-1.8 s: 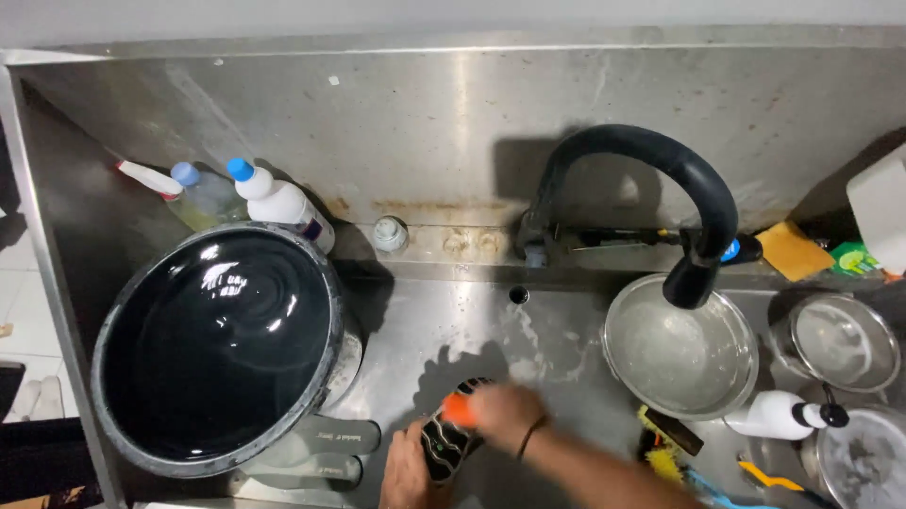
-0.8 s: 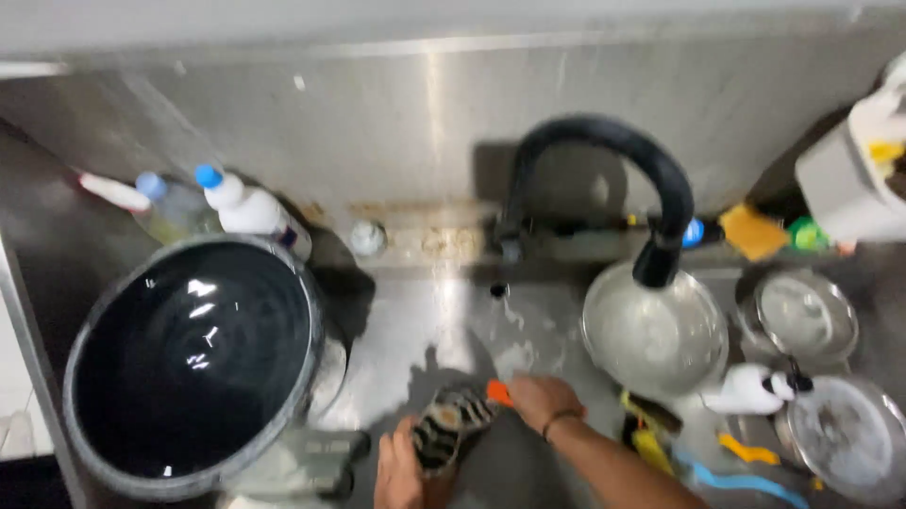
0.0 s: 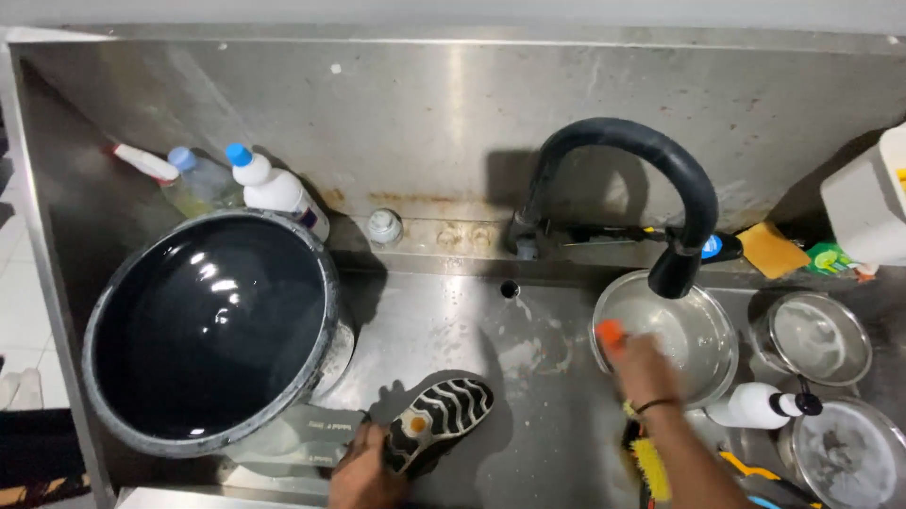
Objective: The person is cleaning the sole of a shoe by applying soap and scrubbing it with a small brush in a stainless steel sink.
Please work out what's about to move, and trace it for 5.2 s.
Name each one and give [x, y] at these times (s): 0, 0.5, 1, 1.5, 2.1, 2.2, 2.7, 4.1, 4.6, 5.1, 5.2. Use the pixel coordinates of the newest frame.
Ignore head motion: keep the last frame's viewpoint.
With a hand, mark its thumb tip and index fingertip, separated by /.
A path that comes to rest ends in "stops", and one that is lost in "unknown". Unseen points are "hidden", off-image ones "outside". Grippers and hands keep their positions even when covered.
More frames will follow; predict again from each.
grey sneaker with black-and-white wavy sole: [433, 420] [469, 408] [481, 402] [477, 400] [475, 394] [477, 398] [440, 428] [453, 449] [452, 452] [450, 446] [454, 444]
small orange scrub brush: [610, 336] [524, 375] [520, 371] [498, 420] [513, 402] [516, 397] [648, 342] [485, 375] [495, 376] [478, 382] [514, 374]
left hand: [405, 472]/[388, 432] [462, 458]/[442, 406] [487, 464]/[453, 414] [479, 455]/[444, 410] [477, 437]/[433, 407] [481, 449]/[434, 410] [423, 439]/[414, 427] [430, 454]/[419, 440] [425, 457]/[420, 447] [430, 451]/[425, 434] [427, 451]/[422, 437]
right hand: [625, 353]/[628, 350] [531, 385]/[525, 366] [528, 383]/[529, 382] [510, 435]/[503, 416] [512, 416]/[522, 390] [515, 411]/[525, 387] [672, 349]/[666, 345] [493, 368]/[508, 383] [505, 370]/[515, 381] [509, 391]/[509, 390] [535, 371]/[542, 382]

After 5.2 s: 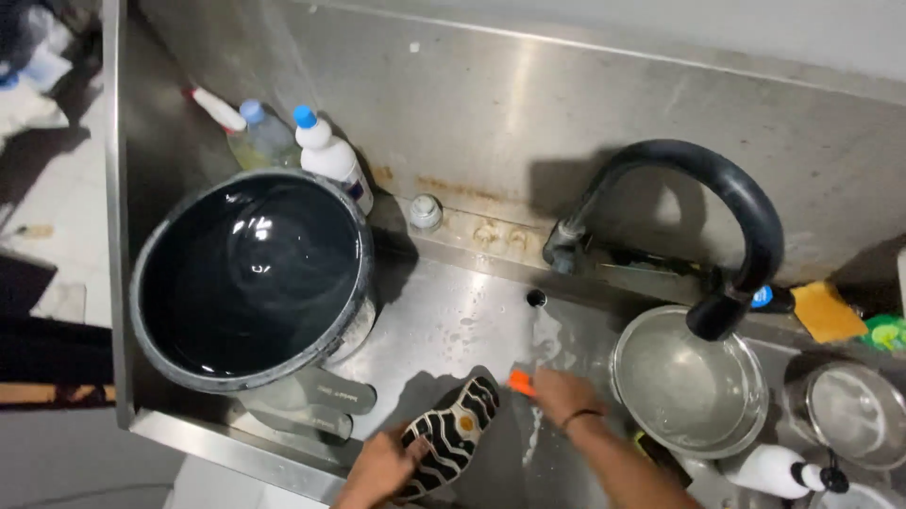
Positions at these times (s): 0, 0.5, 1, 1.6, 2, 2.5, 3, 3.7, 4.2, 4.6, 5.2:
grey sneaker with black-and-white wavy sole: [449, 436] [451, 421] [430, 422] [433, 419] [432, 420] [475, 417] [481, 414] [482, 421] [486, 428] [480, 412] [471, 412]
small orange scrub brush: [521, 382] [585, 372] [487, 379] [514, 373] [520, 369] [558, 396] [511, 376] [517, 395] [524, 396] [510, 373] [519, 391]
left hand: [421, 435]/[419, 421] [422, 416]/[418, 419] [402, 424]/[401, 434] [403, 409]/[400, 417] [399, 407]/[401, 408] [468, 396]/[457, 392] [470, 394]/[459, 394] [473, 398]/[461, 392] [479, 408]/[463, 412] [471, 390]/[457, 383] [464, 391]/[448, 396]
right hand: [543, 384]/[548, 397] [583, 370]/[590, 404] [510, 393]/[509, 397] [529, 384]/[532, 396] [555, 381]/[552, 384] [571, 406]/[577, 419] [520, 395]/[531, 411] [525, 405]/[532, 417] [529, 412]/[538, 432] [519, 387]/[528, 411] [525, 412]/[533, 426]

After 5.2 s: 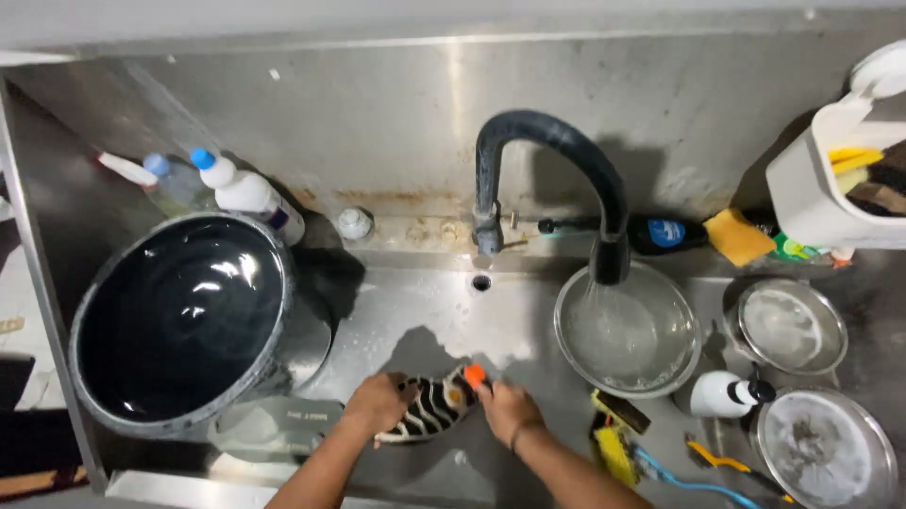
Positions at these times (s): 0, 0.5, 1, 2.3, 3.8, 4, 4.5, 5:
grey sneaker with black-and-white wavy sole: [429, 406] [407, 427] [436, 428] [449, 419] [410, 413] [406, 422] [415, 411] [474, 368]
small orange scrub brush: [476, 376] [585, 338] [494, 404] [496, 381] [468, 362] [487, 368] [518, 445] [525, 483]
left hand: [416, 387]/[406, 396] [379, 419]/[358, 442] [422, 406]/[419, 404] [429, 399]/[418, 403] [438, 437]/[416, 384] [439, 430]/[413, 383] [450, 413]/[431, 369] [518, 378]/[480, 332]
right hand: [483, 394]/[496, 406] [585, 350]/[602, 373] [503, 404]/[520, 417] [497, 395]/[508, 417] [488, 364]/[499, 380] [507, 363]/[514, 373] [544, 457]/[540, 460] [611, 322]/[601, 319]

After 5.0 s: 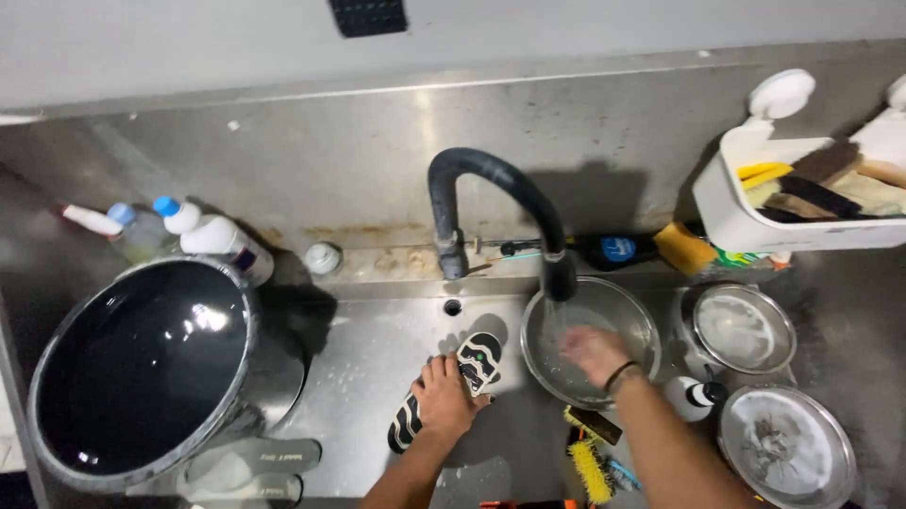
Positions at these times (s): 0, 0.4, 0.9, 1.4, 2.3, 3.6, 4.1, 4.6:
grey sneaker with black-and-white wavy sole: [446, 390] [459, 394] [456, 387] [459, 396] [458, 403] [451, 397] [441, 393] [397, 409]
small orange scrub brush: [503, 505] [503, 505] [503, 505] [503, 505] [503, 505] [567, 369] [567, 364] [458, 385]
left hand: [489, 397]/[450, 355] [493, 384]/[445, 332] [468, 343]/[426, 329] [424, 349]/[405, 349] [413, 376]/[425, 355] [450, 421]/[439, 365] [461, 431]/[447, 374] [403, 445]/[390, 390]
right hand: [574, 334]/[565, 332] [571, 334]/[563, 330] [568, 331]/[560, 333] [578, 335]/[572, 336] [599, 469]/[584, 461] [590, 394]/[582, 377] [579, 349]/[594, 378] [477, 380]/[490, 396]

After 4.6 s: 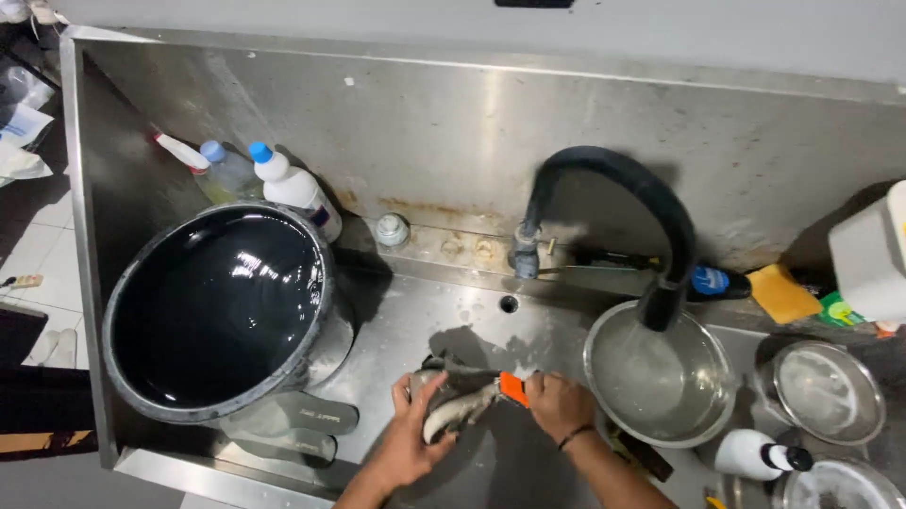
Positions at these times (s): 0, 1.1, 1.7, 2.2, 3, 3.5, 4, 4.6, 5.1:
grey sneaker with black-and-white wavy sole: [453, 402] [445, 424] [428, 408] [442, 417] [434, 413] [433, 407] [473, 390] [469, 413] [468, 408]
small orange scrub brush: [514, 389] [512, 402] [508, 379] [626, 367] [513, 377] [582, 378] [528, 385] [519, 387] [555, 373]
left hand: [453, 439]/[449, 380] [430, 466]/[432, 414] [394, 465]/[391, 416] [423, 458]/[417, 398] [423, 447]/[417, 396] [475, 431]/[458, 359] [505, 415]/[505, 375] [485, 429]/[483, 389] [481, 428]/[476, 384]
right hand: [530, 386]/[540, 405] [527, 402]/[531, 407] [531, 377]/[532, 411] [633, 374]/[644, 403] [526, 391]/[529, 397] [602, 382]/[597, 393] [564, 379]/[572, 402] [542, 385]/[556, 405] [580, 375]/[586, 394]

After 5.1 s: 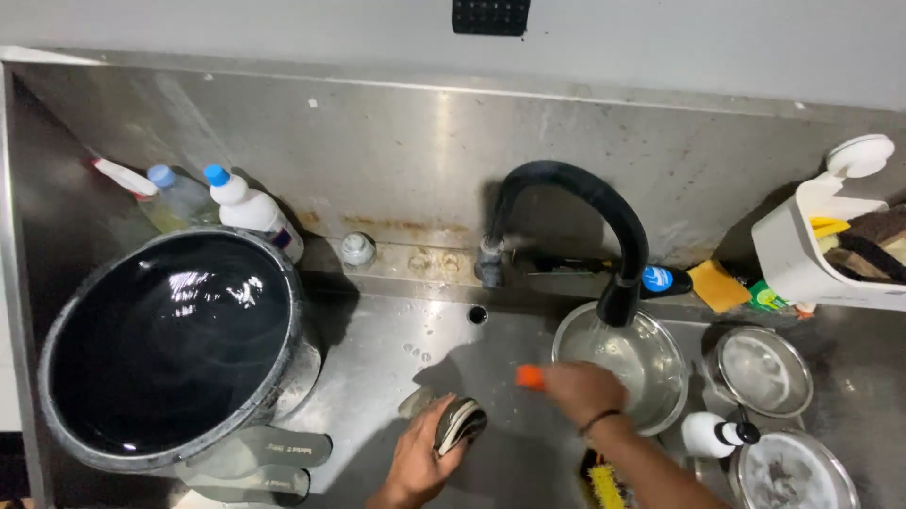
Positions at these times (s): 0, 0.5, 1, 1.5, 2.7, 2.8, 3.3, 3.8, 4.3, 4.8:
grey sneaker with black-and-white wavy sole: [449, 421] [460, 397] [451, 403] [428, 405] [442, 406] [444, 411] [451, 410] [426, 414] stops
small orange scrub brush: [529, 376] [478, 409] [497, 412] [469, 404] [459, 435] [457, 436] [458, 466] [471, 391] [465, 402] [463, 396]
left hand: [464, 439]/[454, 396] [478, 431]/[465, 379] [455, 453]/[441, 401] [428, 473]/[411, 419] [405, 474]/[424, 431] [412, 474]/[427, 430] [429, 475]/[432, 428] [414, 474]/[406, 429] [404, 480]/[406, 434] [406, 478]/[403, 432]
right hand: [552, 375]/[560, 394] [512, 393]/[518, 406] [516, 410]/[524, 425] [492, 417]/[495, 427] [467, 442]/[490, 469] [473, 442]/[493, 460] [476, 471]/[502, 485] [478, 399]/[498, 421] [471, 405]/[492, 429] [464, 409]/[489, 431]

